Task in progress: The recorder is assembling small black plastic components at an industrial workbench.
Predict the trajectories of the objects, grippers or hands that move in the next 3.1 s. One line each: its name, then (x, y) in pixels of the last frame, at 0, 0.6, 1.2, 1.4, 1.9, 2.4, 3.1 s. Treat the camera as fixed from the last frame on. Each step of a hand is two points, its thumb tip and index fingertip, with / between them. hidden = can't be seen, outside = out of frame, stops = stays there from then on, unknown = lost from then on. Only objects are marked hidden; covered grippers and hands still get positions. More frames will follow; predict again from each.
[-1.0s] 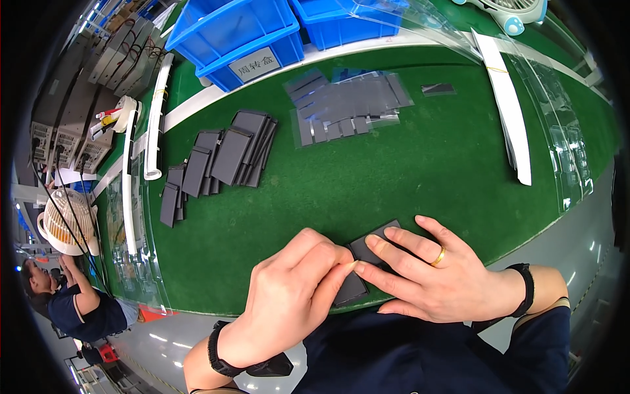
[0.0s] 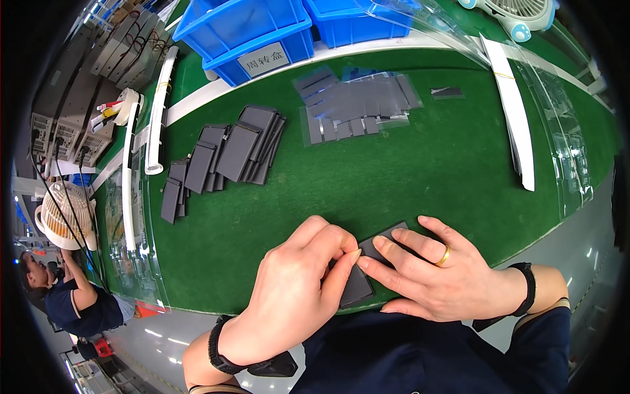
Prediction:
black L-shaped battery-like component: (367, 261) (364, 260) (365, 256) (364, 255) (366, 252) (344, 106) (307, 107)
left hand: (346, 257)/(345, 253) (321, 269)/(325, 241) (361, 311)/(364, 273) (358, 310)/(359, 273) (351, 294)/(334, 244) (319, 206)/(306, 139) (309, 146)/(306, 128)
right hand: (386, 305)/(368, 260) (386, 298)/(367, 258) (391, 282)/(374, 256) (381, 275)/(365, 251) (387, 254)/(371, 224) (381, 143)/(358, 91) (353, 146)/(338, 94)

